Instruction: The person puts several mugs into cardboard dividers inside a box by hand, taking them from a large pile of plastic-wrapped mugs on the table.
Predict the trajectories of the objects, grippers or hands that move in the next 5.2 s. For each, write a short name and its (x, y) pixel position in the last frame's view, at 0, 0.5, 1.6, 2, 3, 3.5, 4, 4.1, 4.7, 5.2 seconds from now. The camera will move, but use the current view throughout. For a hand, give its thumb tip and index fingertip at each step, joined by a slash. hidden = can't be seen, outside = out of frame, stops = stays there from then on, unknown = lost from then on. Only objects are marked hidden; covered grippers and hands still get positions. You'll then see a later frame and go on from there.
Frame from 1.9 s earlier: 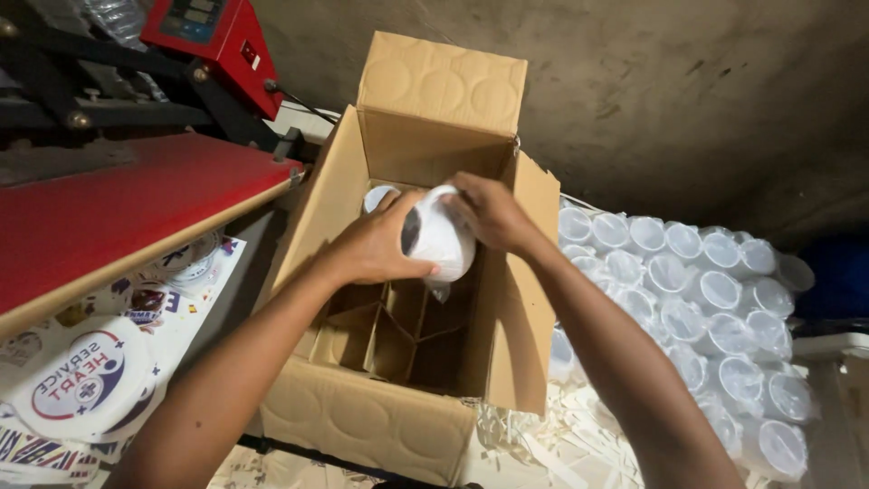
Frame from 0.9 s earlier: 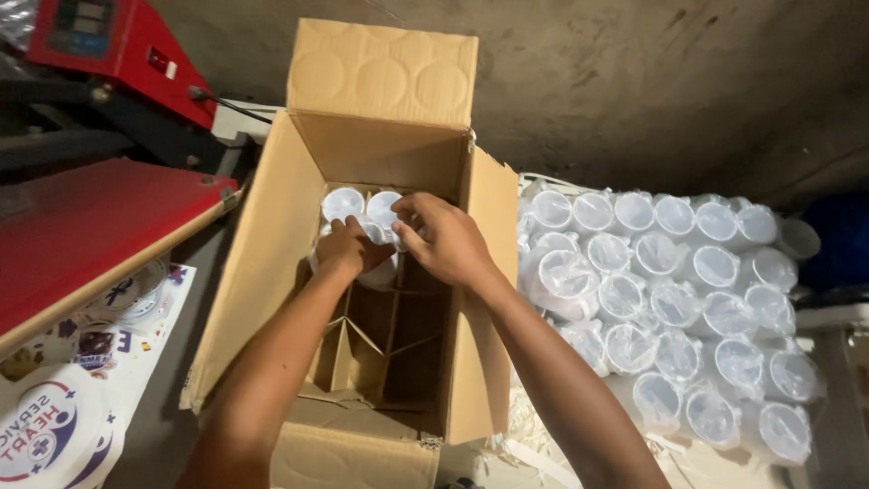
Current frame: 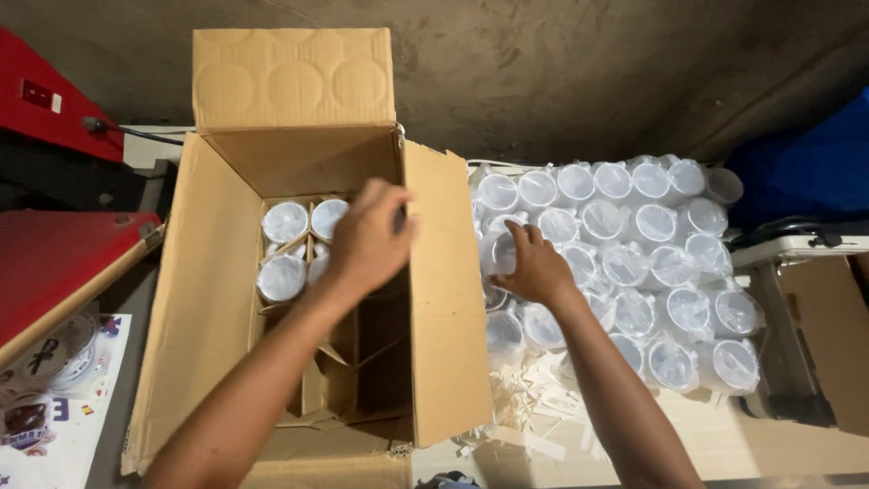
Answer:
plastic-wrapped white mug: (506, 254) (529, 226) (340, 263) (368, 267) (372, 276) stops
plastic-wrapped white mug: hidden hidden hidden hidden hidden (444, 210) (455, 194) (454, 158) (335, 194) (271, 285)
left hand: (418, 221)/(409, 203) (497, 278)/(509, 190) (350, 284)/(315, 194) (385, 269)/(361, 223) (463, 223)/(476, 209) (442, 247)/(434, 236) (457, 242)/(449, 234) (462, 229)/(460, 224) (225, 179)/(306, 159) (199, 198)/(218, 189)
right hand: (490, 281)/(506, 220) (515, 259)/(551, 177) (325, 209)/(331, 204) (335, 193)/(341, 179) (443, 258)/(443, 239) (443, 232)/(448, 185) (437, 213)/(452, 171) (450, 189)/(472, 147) (385, 255)/(334, 144) (318, 302)/(255, 242)

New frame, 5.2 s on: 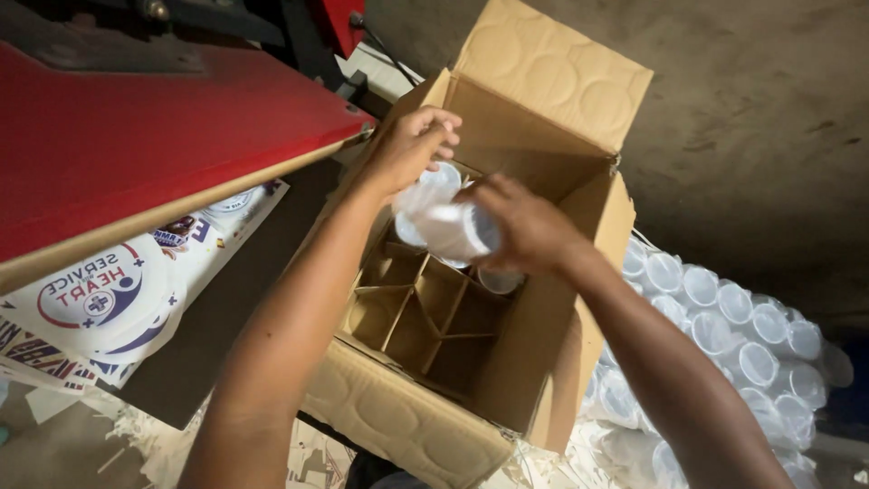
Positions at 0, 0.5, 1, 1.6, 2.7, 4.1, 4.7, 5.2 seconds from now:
plastic-wrapped white mug: (452, 228) (383, 277) (382, 276) (406, 263) stops
plastic-wrapped white mug: (633, 258) (633, 258) (633, 258) (633, 258) (625, 262) (493, 186) (447, 285) (436, 292)
left hand: (450, 128)/(460, 130) (437, 118)/(446, 116) (446, 122)/(452, 122) (452, 139)/(457, 135) (577, 317)/(572, 297) (475, 170)/(483, 150) (473, 175)/(462, 167) (469, 175)/(460, 166)
right hand: (486, 265)/(475, 189) (400, 278)/(358, 268) (385, 281)/(365, 267) (371, 342)/(373, 317) (602, 277)/(641, 248) (501, 198)/(538, 133) (436, 296)/(442, 233) (422, 308)/(437, 249)

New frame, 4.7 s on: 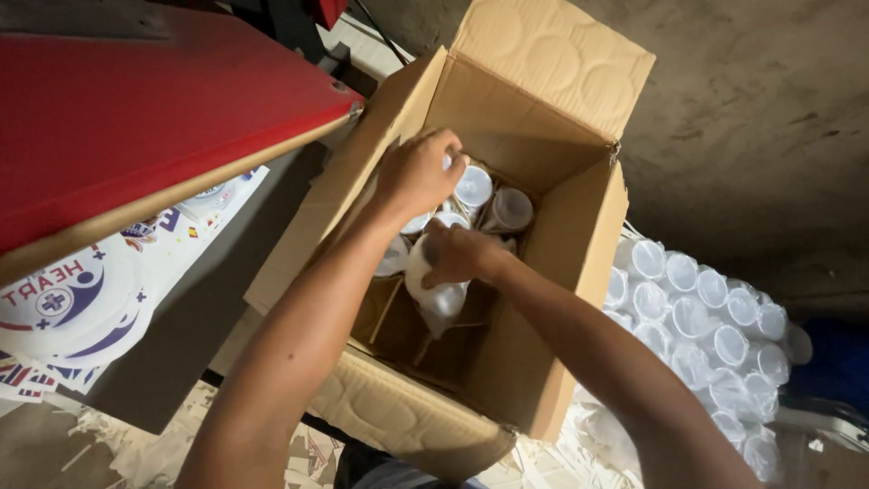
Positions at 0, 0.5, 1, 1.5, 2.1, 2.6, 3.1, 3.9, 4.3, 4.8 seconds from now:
plastic-wrapped white mug: (645, 258) (645, 258) (639, 261) (634, 264) (685, 239) (548, 202) (500, 233) (464, 295) (473, 296) (473, 296)
left hand: (466, 162)/(454, 152) (462, 162)/(452, 152) (472, 172)/(467, 157) (482, 181)/(481, 162) (484, 177)/(479, 160) (514, 203)/(535, 170) (494, 234)/(491, 178) (456, 226)/(451, 191) (452, 228)/(449, 202) (555, 254)/(569, 232)
right hand: (423, 288)/(429, 220) (408, 299)/(423, 237) (624, 174)/(626, 166) (621, 274)/(658, 243) (665, 254)/(718, 215) (566, 283)/(558, 196) (526, 275)/(506, 196) (465, 286)/(451, 281) (479, 265)/(468, 237) (673, 300)/(670, 299)

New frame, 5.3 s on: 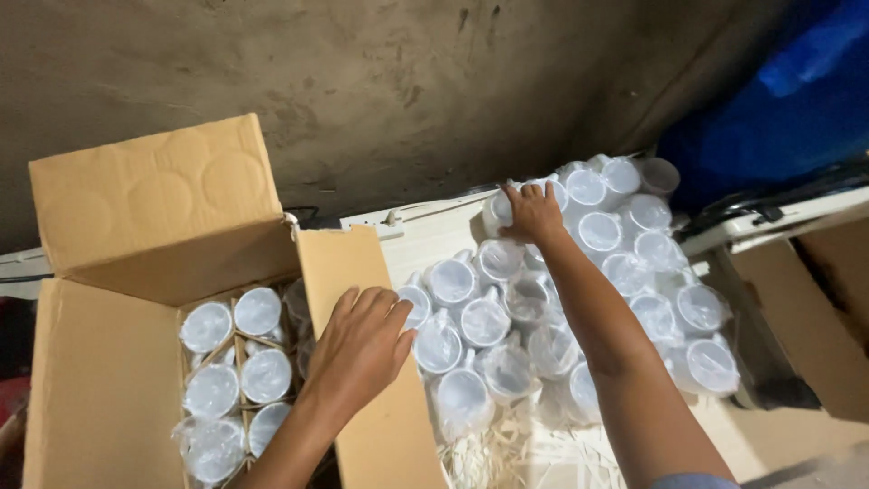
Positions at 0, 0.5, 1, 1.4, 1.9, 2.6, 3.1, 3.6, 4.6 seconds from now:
plastic-wrapped white mug: (504, 213) (502, 209) (400, 278) (218, 462) outside (331, 478) stops
plastic-wrapped white mug: (551, 196) (551, 196) (551, 196) (551, 196) (551, 196) (551, 196) (551, 196) (534, 208) hidden
left hand: (410, 336)/(404, 312) (409, 328)/(403, 310) (289, 336)/(311, 266) (96, 465)/(220, 396) (170, 419)/(155, 396) (197, 428)/(189, 409) (358, 395)/(348, 348) (374, 383)/(364, 340) (215, 362)/(212, 333)
right hand: (500, 235)/(506, 182) (506, 236)/(503, 182) (449, 333)/(418, 244) (229, 460)/(257, 357) outside/(271, 477) (277, 468)/(269, 443) (514, 216)/(525, 196) (535, 228)/(534, 178) unknown

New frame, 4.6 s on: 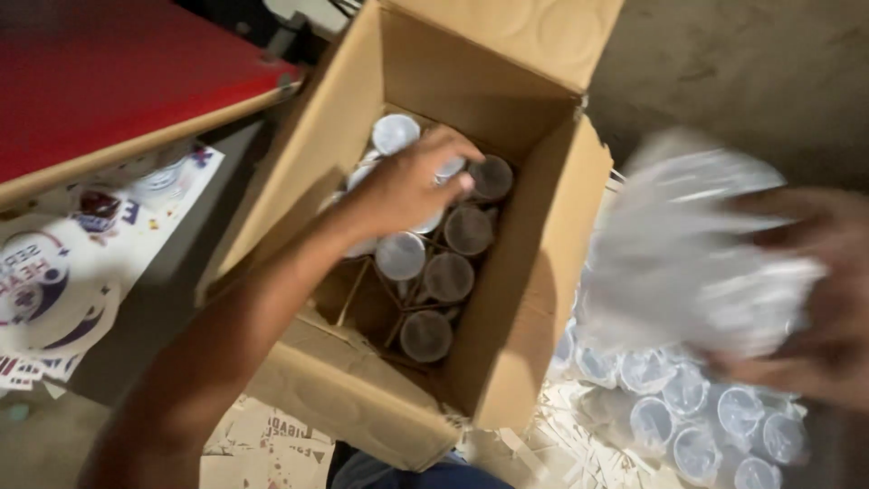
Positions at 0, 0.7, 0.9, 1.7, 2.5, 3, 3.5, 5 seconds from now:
plastic-wrapped white mug: hidden (356, 315) (358, 324) (373, 316) stops
plastic-wrapped white mug: (774, 269) (774, 269) (774, 269) (774, 269) (763, 270) (831, 211) (412, 267) (325, 299)
left hand: (472, 186)/(481, 161) (414, 154)/(411, 141) (416, 161)/(414, 147) (520, 267)/(544, 233) (540, 316)/(567, 283) (541, 281)/(566, 244) (396, 111)/(399, 83) (406, 150)/(423, 124)

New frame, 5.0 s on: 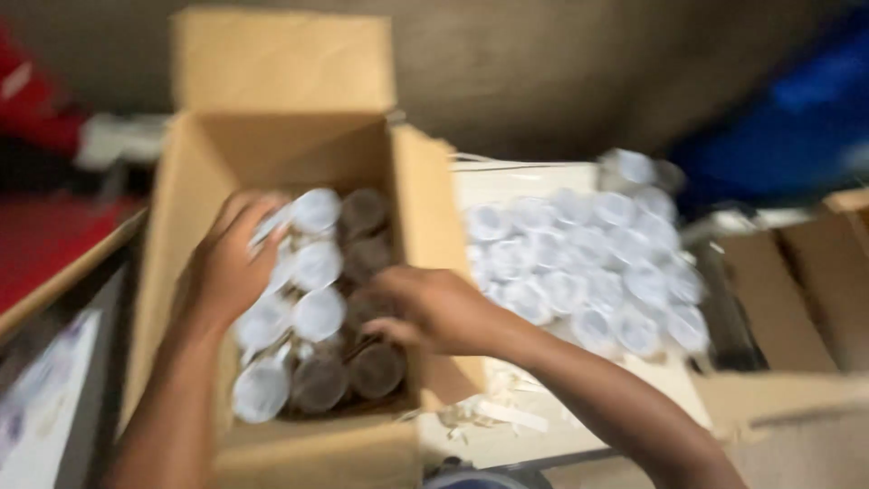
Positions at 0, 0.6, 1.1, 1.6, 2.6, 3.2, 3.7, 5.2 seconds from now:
cardboard divider tray: hidden outside outside outside (221, 331) (261, 297) (278, 291) (289, 304)
left hand: (278, 228)/(281, 201) (537, 299)/(552, 272) (775, 324)/(779, 300) (780, 247)/(761, 212) (68, 362)/(69, 280) (181, 284)/(140, 241) (235, 271)/(191, 215) (310, 274)/(278, 218)
right hand: (378, 332)/(371, 298) outside outside outside (392, 440)/(389, 413) (385, 390)/(385, 337) (327, 289)/(338, 209) (348, 292)/(350, 258)

